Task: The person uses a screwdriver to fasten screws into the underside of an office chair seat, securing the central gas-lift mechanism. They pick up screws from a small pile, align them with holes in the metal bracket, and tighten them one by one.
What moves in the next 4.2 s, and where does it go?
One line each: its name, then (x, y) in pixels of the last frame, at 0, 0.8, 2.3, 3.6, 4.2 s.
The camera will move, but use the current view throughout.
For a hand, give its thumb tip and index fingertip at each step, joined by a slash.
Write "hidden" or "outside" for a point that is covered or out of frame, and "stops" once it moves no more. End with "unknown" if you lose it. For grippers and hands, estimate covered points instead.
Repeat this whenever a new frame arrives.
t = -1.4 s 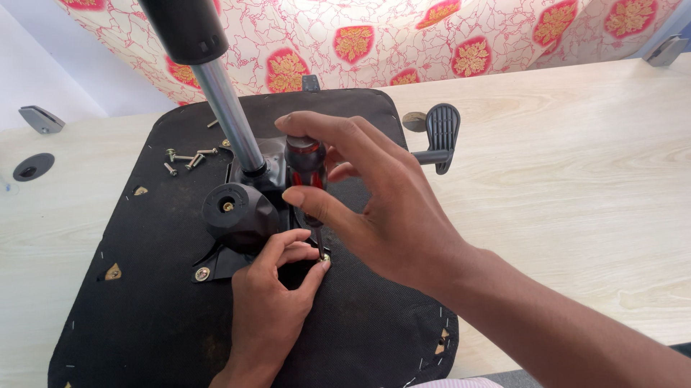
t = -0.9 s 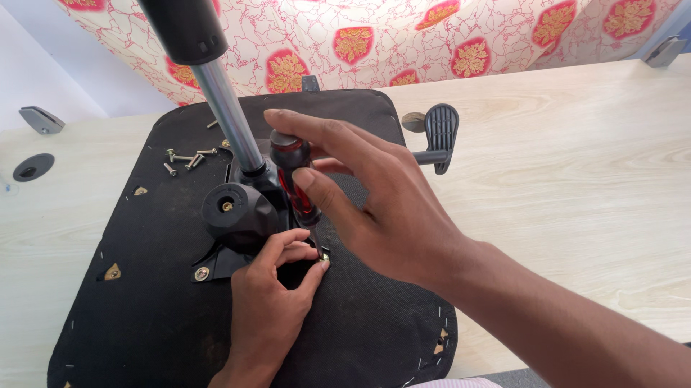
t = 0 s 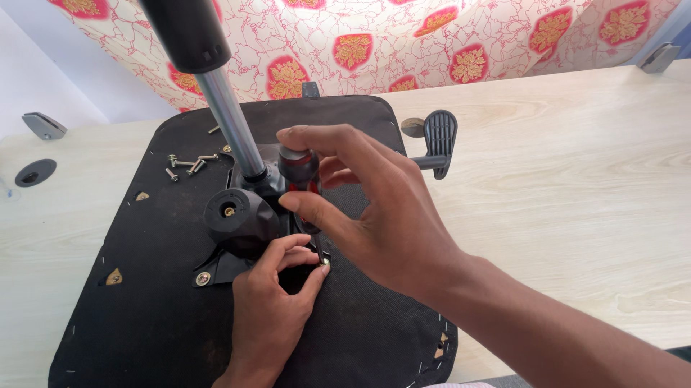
right hand: (290, 205)/(290, 138) (287, 205)/(291, 135) (312, 183)/(281, 122) (296, 206)/(275, 134) (302, 191)/(271, 117)

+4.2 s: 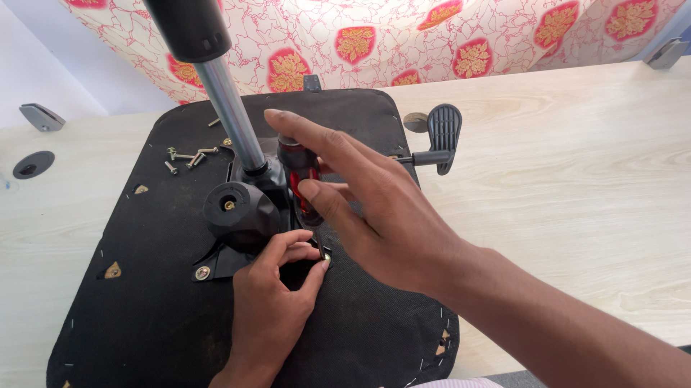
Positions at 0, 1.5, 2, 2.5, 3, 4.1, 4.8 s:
red and black screwdriver: (303, 185) (309, 181) (312, 182) (311, 179) (310, 181) (318, 185) (314, 186)
left hand: (324, 263)/(311, 238) (324, 263)/(311, 238) (324, 263)/(312, 238) (325, 264)/(313, 240) (323, 265)/(312, 240) (308, 263)/(310, 237) (305, 262)/(310, 240)
right hand: (304, 184)/(273, 108) (313, 189)/(288, 116) (298, 194)/(286, 122) (297, 191)/(284, 124) (308, 188)/(295, 115) (313, 183)/(290, 113) (301, 197)/(285, 130)

